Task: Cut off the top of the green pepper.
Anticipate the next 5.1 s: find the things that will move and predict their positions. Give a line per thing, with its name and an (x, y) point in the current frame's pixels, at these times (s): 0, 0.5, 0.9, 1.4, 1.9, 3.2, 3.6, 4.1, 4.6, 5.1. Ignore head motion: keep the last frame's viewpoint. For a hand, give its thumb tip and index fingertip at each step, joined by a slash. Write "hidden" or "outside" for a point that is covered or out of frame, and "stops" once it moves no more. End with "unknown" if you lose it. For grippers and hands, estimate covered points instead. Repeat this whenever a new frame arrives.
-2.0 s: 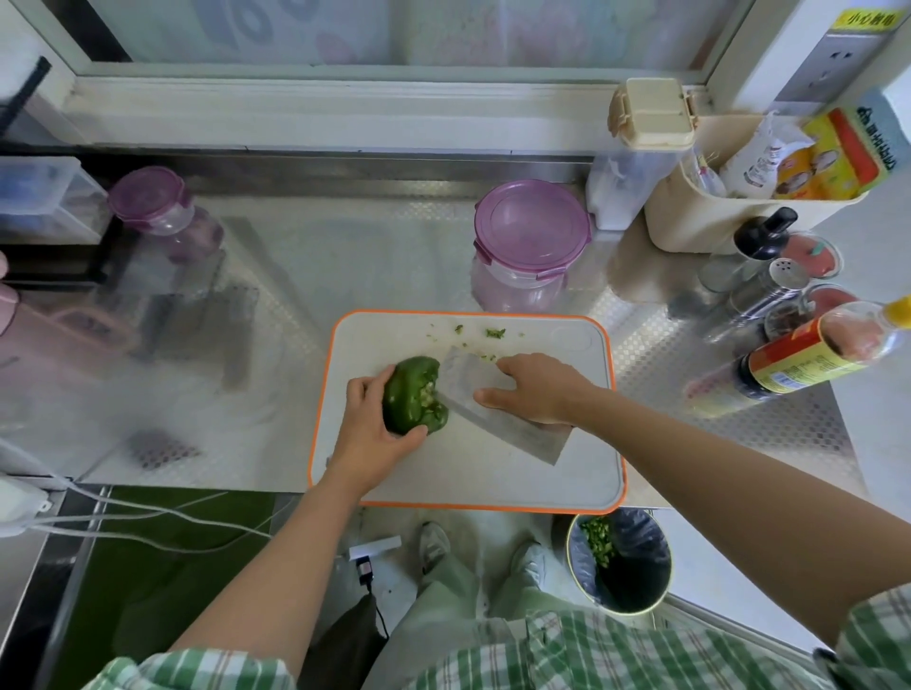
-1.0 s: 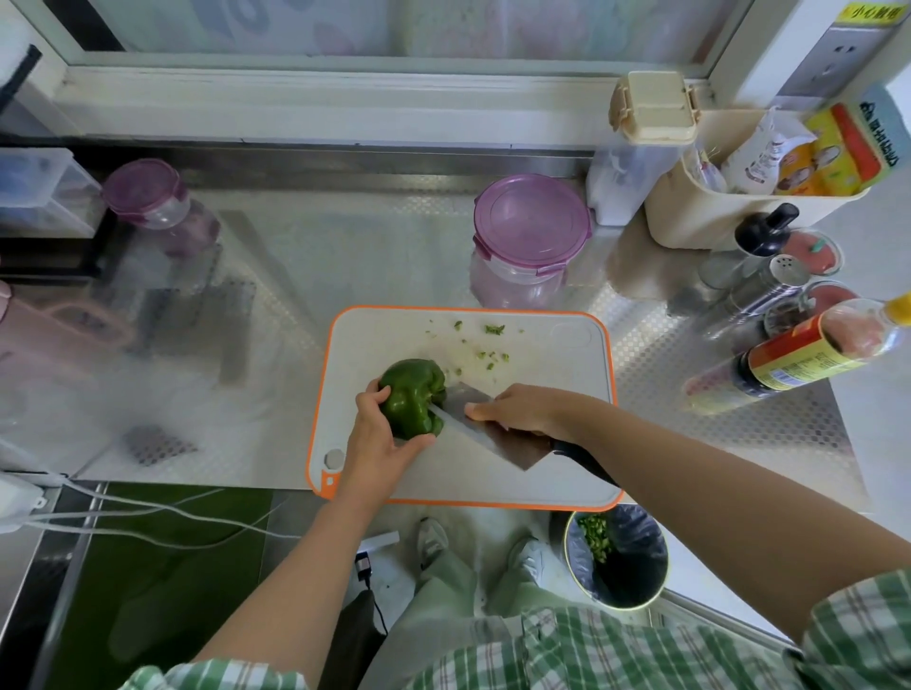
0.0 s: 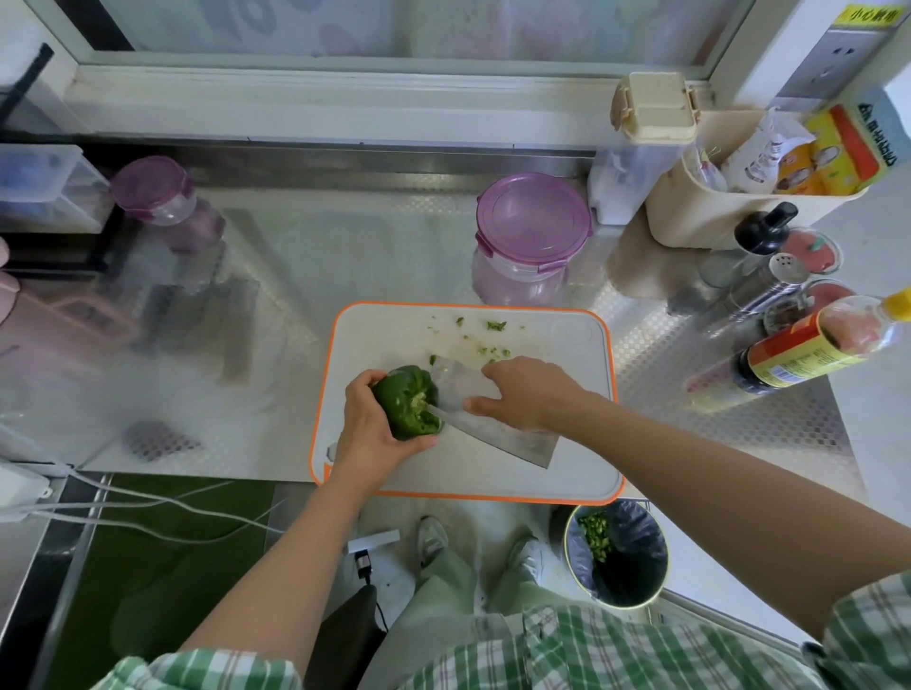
green bell pepper: (408, 401) (412, 403) (406, 399) (407, 398) (413, 395) (418, 392) (415, 388) (412, 387) (409, 383) (398, 379)
cleaver with black handle: (495, 420) (498, 433) (501, 423) (486, 427) (496, 407) (489, 399) (483, 389) (483, 389) (483, 384) (477, 384)
left hand: (436, 437)/(382, 375) (438, 435)/(390, 376) (437, 428)/(377, 379) (439, 426)/(388, 367) (441, 425)/(398, 362) (444, 421)/(407, 364) (445, 415)/(400, 364) (442, 410)/(397, 362) (435, 406)/(393, 357) (427, 401)/(381, 353)
right hand: (463, 395)/(485, 375) (464, 410)/(502, 420) (473, 393)/(506, 421) (457, 401)/(492, 419) (469, 383)/(505, 394) (471, 380)/(488, 370) (470, 371)/(486, 361) (466, 374)/(480, 362) (478, 371)/(489, 362) (464, 368)/(489, 363)

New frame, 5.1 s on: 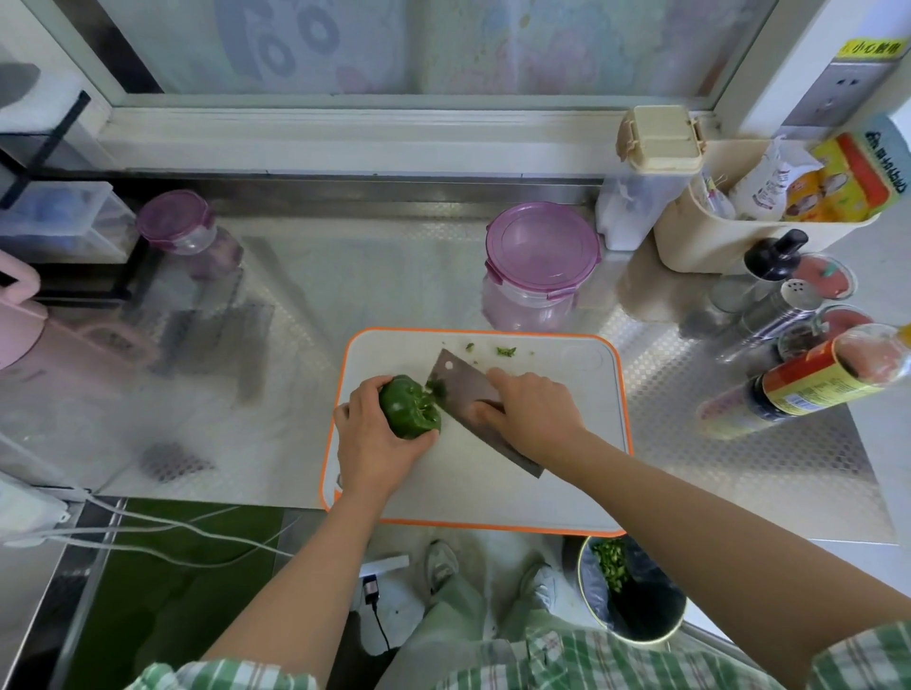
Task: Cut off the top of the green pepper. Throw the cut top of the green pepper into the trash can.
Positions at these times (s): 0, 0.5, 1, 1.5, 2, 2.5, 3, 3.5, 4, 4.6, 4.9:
green bell pepper: (408, 407) (406, 408) (407, 406) (410, 404) (407, 407) (397, 405) (399, 403) (407, 413) (402, 404) (398, 401) (384, 392)
cleaver with black handle: (487, 413) (485, 419) (484, 417) (500, 416) (496, 425) (488, 420) (502, 416) (486, 427) (494, 417) (485, 418) (517, 404)
left hand: (437, 429)/(391, 381) (441, 432)/(392, 384) (436, 430)/(394, 380) (439, 427)/(395, 375) (437, 432)/(391, 379) (430, 431)/(376, 384) (432, 430)/(380, 378) (439, 443)/(399, 385) (425, 426)/(387, 376) (423, 425)/(385, 373) (412, 413)/(361, 369)
right hand: (474, 397)/(498, 391) (471, 402)/(500, 399) (470, 402)/(496, 395) (487, 393)/(507, 386) (482, 410)/(510, 408) (475, 408)/(506, 406) (487, 404)/(516, 400) (462, 418)/(492, 404) (477, 401)/(496, 390) (466, 412)/(495, 397) (508, 389)/(531, 384)

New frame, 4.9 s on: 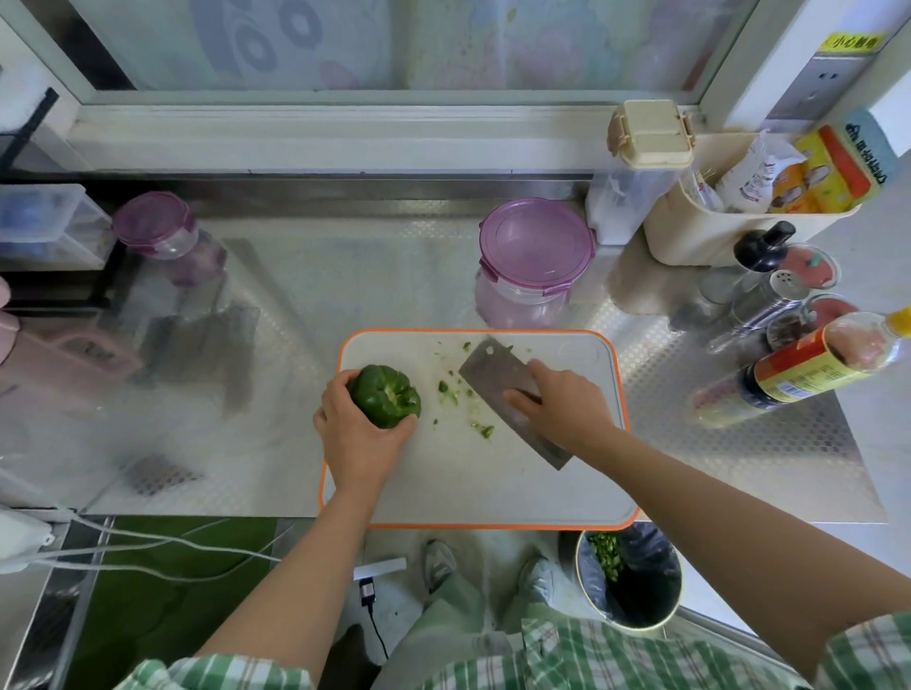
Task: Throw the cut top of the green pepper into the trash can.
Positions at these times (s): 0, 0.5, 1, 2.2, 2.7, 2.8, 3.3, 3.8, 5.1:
green bell pepper: (383, 396) (387, 368) (381, 361) (372, 356) (361, 362) (358, 361) (370, 361) (366, 372) (382, 385)
cleaver with black handle: (518, 403) (555, 347) (516, 351) (484, 352) (469, 339) (466, 356) (487, 390) (530, 367) (558, 376)
green pepper top scraps: (463, 396) (463, 396) (463, 396) (474, 406) (471, 409) (471, 409) (469, 408) (484, 407) (484, 407)
left hand: (412, 416)/(359, 373) (410, 390)/(365, 347) (403, 381)/(357, 334) (392, 377)/(351, 331) (383, 381)/(339, 339) (381, 379)/(337, 338) (391, 382)/(350, 336) (390, 391)/(342, 349) (403, 405)/(360, 357)
right hand: (509, 387)/(532, 382) (576, 359)/(555, 334) (546, 381)/(522, 358) (507, 369)/(478, 353) (490, 352)/(460, 338) (498, 376)/(463, 363) (514, 403)/(486, 395) (541, 374)/(535, 376) (569, 386)/(574, 398)

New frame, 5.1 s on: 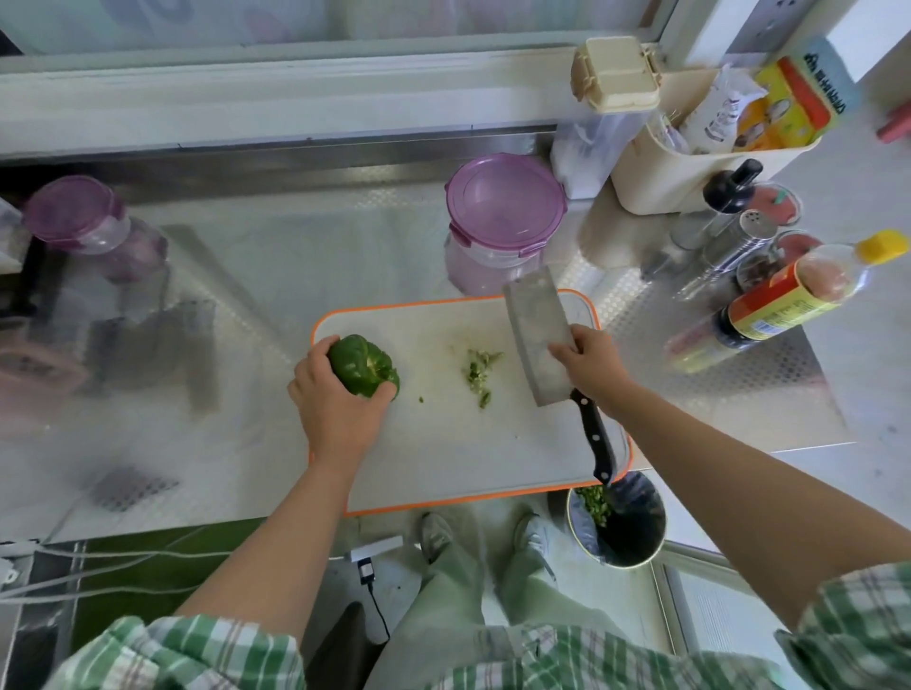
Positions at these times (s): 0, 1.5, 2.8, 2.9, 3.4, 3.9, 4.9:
cleaver with black handle: (542, 339) (536, 353) (539, 387) (537, 392) (517, 384) (506, 378) (511, 394)
green pepper top scraps: (480, 373) (480, 373) (544, 377) (541, 382) (519, 378) (506, 367) (511, 386)
left hand: (387, 385)/(334, 340) (458, 411)/(421, 378) (461, 408)/(424, 379) (466, 410)/(427, 383) (508, 414)/(470, 375) (488, 378)/(460, 348) (459, 380)/(445, 359)
right hand: (555, 347)/(560, 359) (567, 370)/(553, 337) (578, 402)/(555, 371) (575, 406)/(554, 373) (550, 398)/(537, 367) (541, 387)/(530, 356) (550, 400)/(532, 370)

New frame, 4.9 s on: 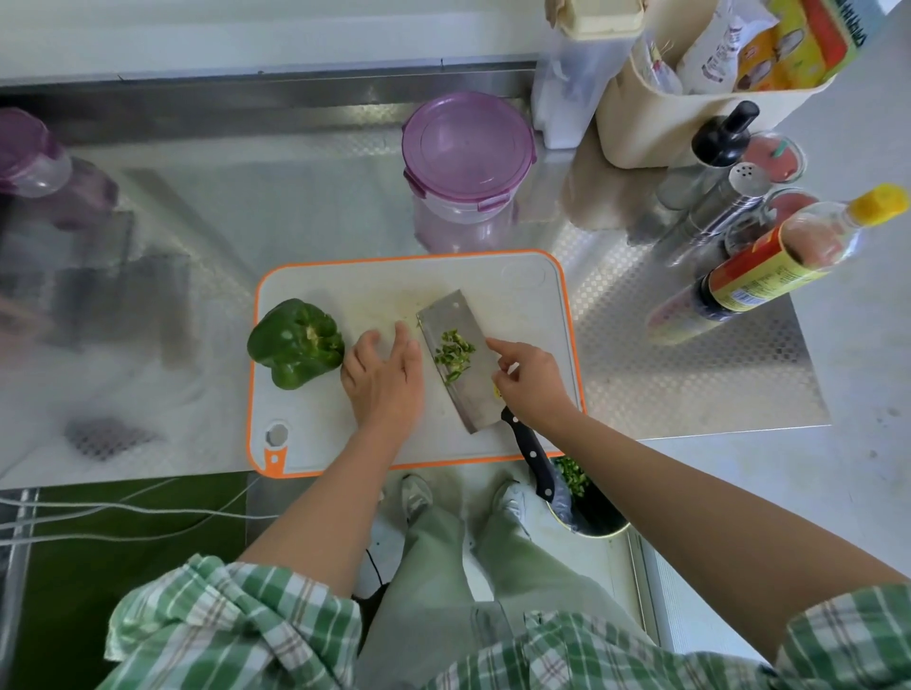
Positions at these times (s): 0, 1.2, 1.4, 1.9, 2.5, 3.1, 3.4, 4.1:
cleaver with black handle: (464, 361) (494, 373) (486, 378) (464, 363) (449, 344) (455, 351) (452, 349) (490, 351)
green pepper top scraps: (454, 353) (485, 368) (477, 369) (453, 353) (439, 333) (445, 340) (441, 338) (479, 336)
left hand: (407, 344)/(397, 321) (427, 431)/(427, 432) (434, 433)/(430, 429) (431, 409)/(439, 410) (408, 345)/(400, 325) (405, 340)/(400, 320) (414, 345)/(409, 327) (427, 365)/(431, 336)
right hand: (504, 369)/(489, 336) (530, 382)/(515, 356) (520, 395)/(512, 367) (497, 383)/(491, 356) (480, 360)/(474, 336) (488, 367)/(481, 341) (485, 364)/(478, 341) (521, 371)/(512, 345)

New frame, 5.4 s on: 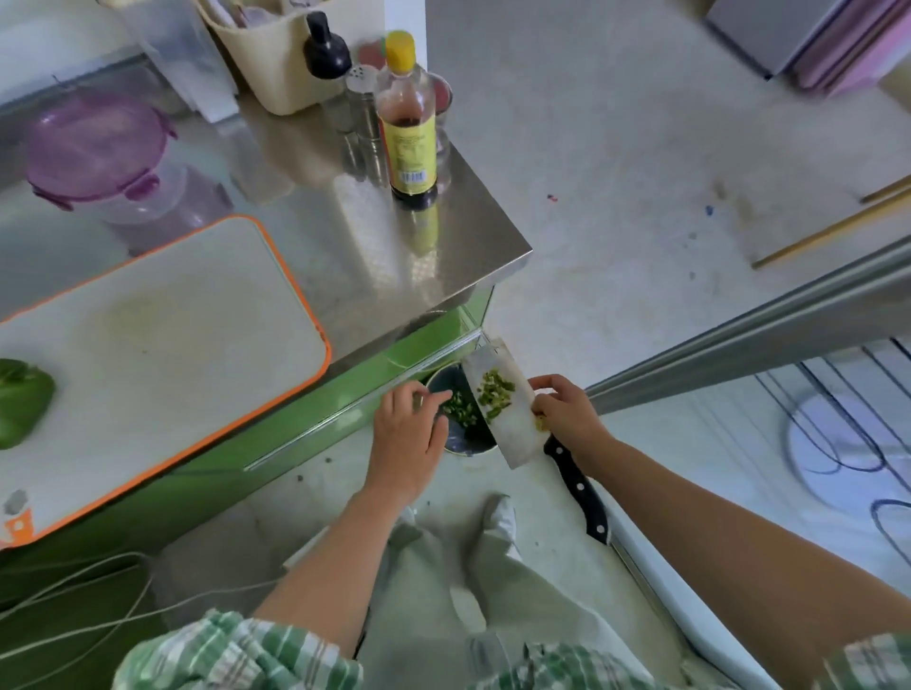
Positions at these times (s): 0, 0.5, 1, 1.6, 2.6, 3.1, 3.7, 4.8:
cleaver with black handle: (505, 404) (525, 406) (530, 406) (526, 409) (525, 409) (506, 404) stops
green pepper top scraps: (495, 393) (521, 395) (501, 391) (487, 375) (487, 375) (487, 375) (487, 375) hidden
left hand: (440, 412)/(443, 398) (489, 412)/(499, 394) (515, 397)/(495, 389) (526, 396)/(518, 379) (502, 375)/(493, 364) (481, 375)/(470, 367) (474, 376)/(462, 367) (507, 387)/(510, 372)
right hand: (538, 404)/(525, 391) (551, 408)/(541, 397) (554, 406)/(544, 396) (551, 402)/(544, 396) (548, 406)/(539, 400) (525, 405)/(519, 395) stops

